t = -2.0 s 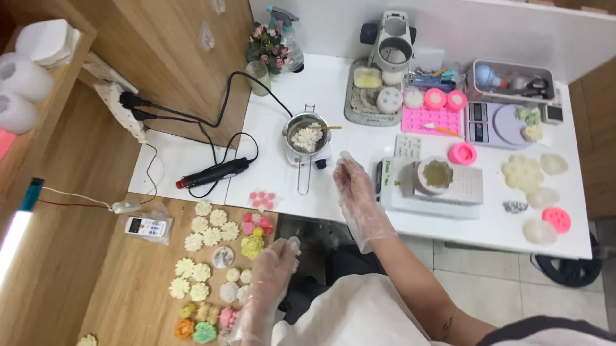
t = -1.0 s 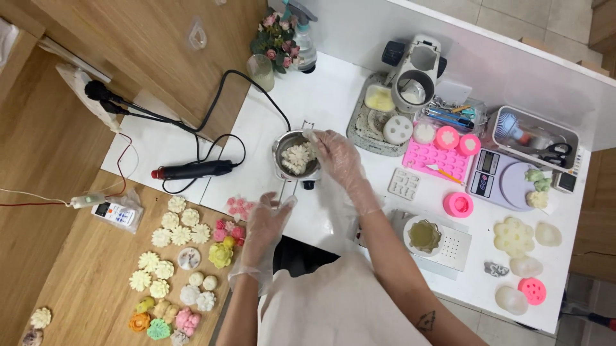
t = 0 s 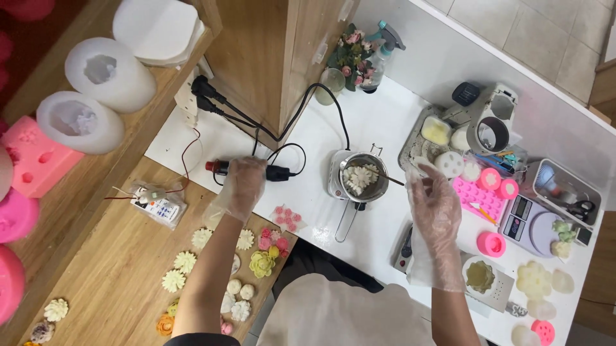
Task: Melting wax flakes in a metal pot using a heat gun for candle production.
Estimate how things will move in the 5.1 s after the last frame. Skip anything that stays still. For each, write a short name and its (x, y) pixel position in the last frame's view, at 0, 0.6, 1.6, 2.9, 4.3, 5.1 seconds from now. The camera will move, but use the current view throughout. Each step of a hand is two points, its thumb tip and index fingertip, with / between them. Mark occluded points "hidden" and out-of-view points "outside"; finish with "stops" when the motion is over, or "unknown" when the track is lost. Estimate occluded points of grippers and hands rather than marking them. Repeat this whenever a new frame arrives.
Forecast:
black heat gun with red nozzle: (248, 170) (340, 159) (484, 158) (531, 239) (434, 196) (427, 197)
thin wooden stirring stick: (386, 177) (386, 177) (386, 177) (353, 146) (359, 164) (359, 164)
left hand: (253, 168)/(249, 164) (335, 172)/(327, 135) (389, 243)/(378, 235) (358, 133)/(343, 138) (326, 160)/(310, 158) (323, 174)/(292, 185)
right hand: (412, 177)/(423, 165) (330, 191)/(364, 145) (502, 143)/(517, 141) (545, 228)/(543, 220) (475, 194)/(463, 197) (465, 194)/(455, 198)

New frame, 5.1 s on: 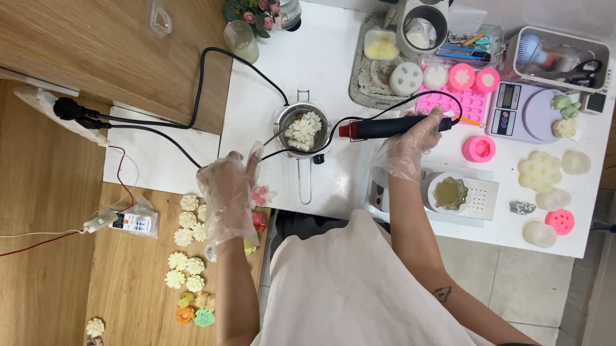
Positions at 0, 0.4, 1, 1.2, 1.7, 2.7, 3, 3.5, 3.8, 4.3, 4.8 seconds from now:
black heat gun with red nozzle: (393, 127) (389, 128) (387, 130) (385, 130) stops
left hand: (260, 150)/(240, 171) (256, 162)/(241, 175) (265, 166)/(260, 173) (277, 173)/(268, 179) (321, 180)/(305, 185) (335, 187)/(331, 184) (334, 188)/(328, 190) stops
right hand: (440, 106)/(431, 114) (435, 110)/(425, 115) (432, 111)/(423, 118) (430, 110)/(423, 118) stops

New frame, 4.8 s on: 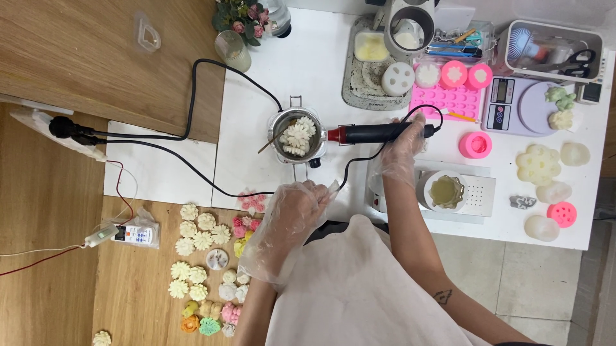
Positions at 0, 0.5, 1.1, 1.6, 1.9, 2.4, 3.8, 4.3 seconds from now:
black heat gun with red nozzle: (378, 133) (380, 131) (380, 133) (380, 133) (381, 132) (381, 133) (393, 123) (394, 124)
left hand: (328, 196)/(325, 194) (330, 196)/(325, 193) (329, 197)/(326, 192) (329, 197)/(325, 194) (329, 196)/(326, 194) (329, 196)/(325, 196) (325, 197)/(319, 198) (324, 197)/(314, 201)
right hand: (424, 114)/(414, 119) (426, 114)/(418, 118) (423, 113)/(415, 118) (423, 113)/(416, 120) (424, 112)/(415, 119) (423, 113)/(416, 117) (440, 103)/(431, 108) (440, 103)/(433, 105)

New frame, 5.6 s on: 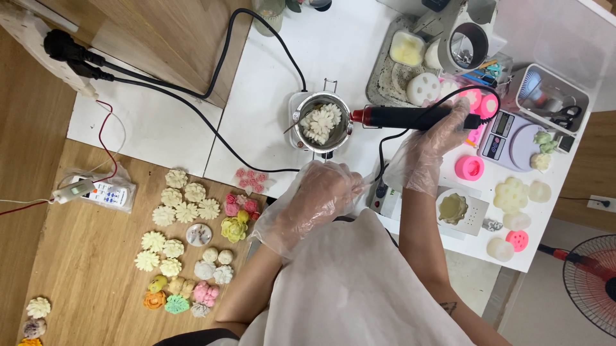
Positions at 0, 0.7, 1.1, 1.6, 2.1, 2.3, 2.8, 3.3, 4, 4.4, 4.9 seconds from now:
black heat gun with red nozzle: (412, 117) (411, 108) (410, 106) (409, 106) (407, 105) (406, 105) (406, 105) (405, 104) (405, 104) (411, 106) (413, 116)
right hand: (469, 102)/(454, 107) (454, 83)/(438, 93) (450, 82)/(443, 84) (445, 81)/(445, 82) (441, 78)/(446, 74) (439, 79)/(447, 72) (438, 76)/(443, 74) (436, 73)/(442, 74) (431, 73)/(440, 74) (448, 74)/(452, 73) (462, 87)/(452, 95)

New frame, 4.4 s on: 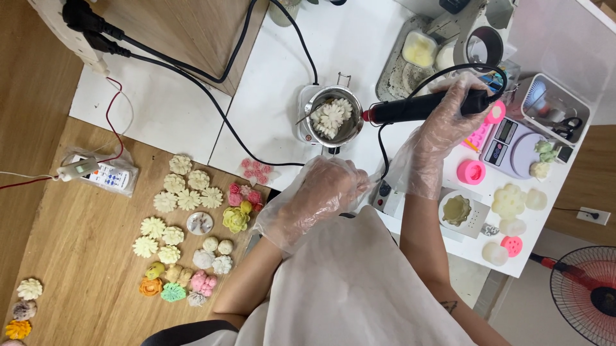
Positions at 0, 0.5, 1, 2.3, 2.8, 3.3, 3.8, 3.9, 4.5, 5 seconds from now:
black heat gun with red nozzle: (424, 109) (422, 119) (418, 121) (423, 116) (432, 118) (428, 113) (409, 118) (403, 117) (398, 109) (396, 109)
left hand: (371, 186)/(358, 184) (371, 189)/(357, 186) (373, 189)/(360, 186) (382, 194)/(373, 192) (394, 201)/(392, 188) (405, 218)/(395, 194) (413, 236)/(414, 222) (400, 243)/(399, 227) (390, 249)/(406, 232) (389, 239)/(403, 228)
right hand: (463, 79)/(467, 79) (473, 93)/(462, 101) (468, 98)/(458, 104) (475, 101)/(466, 103) (473, 95)/(475, 95) (462, 87)/(471, 82) (433, 92)/(445, 94) (427, 88)/(432, 95) (413, 84)/(422, 90) (418, 83)/(434, 80)

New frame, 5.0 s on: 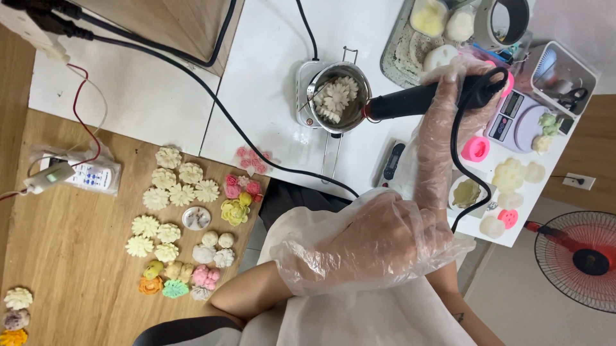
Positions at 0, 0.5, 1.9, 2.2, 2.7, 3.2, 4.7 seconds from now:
left hand: (425, 252)/(440, 239) (437, 252)/(448, 244) (446, 243)/(454, 242) (449, 244)/(457, 240) (453, 241)/(452, 234) (447, 237)/(451, 237) (419, 247)/(437, 223)
right hand: (451, 72)/(470, 67) (444, 71)/(463, 62) (439, 72)/(454, 67) (440, 70)/(457, 66) (438, 71)/(457, 64) (442, 69)/(459, 65) (446, 73)/(465, 64)

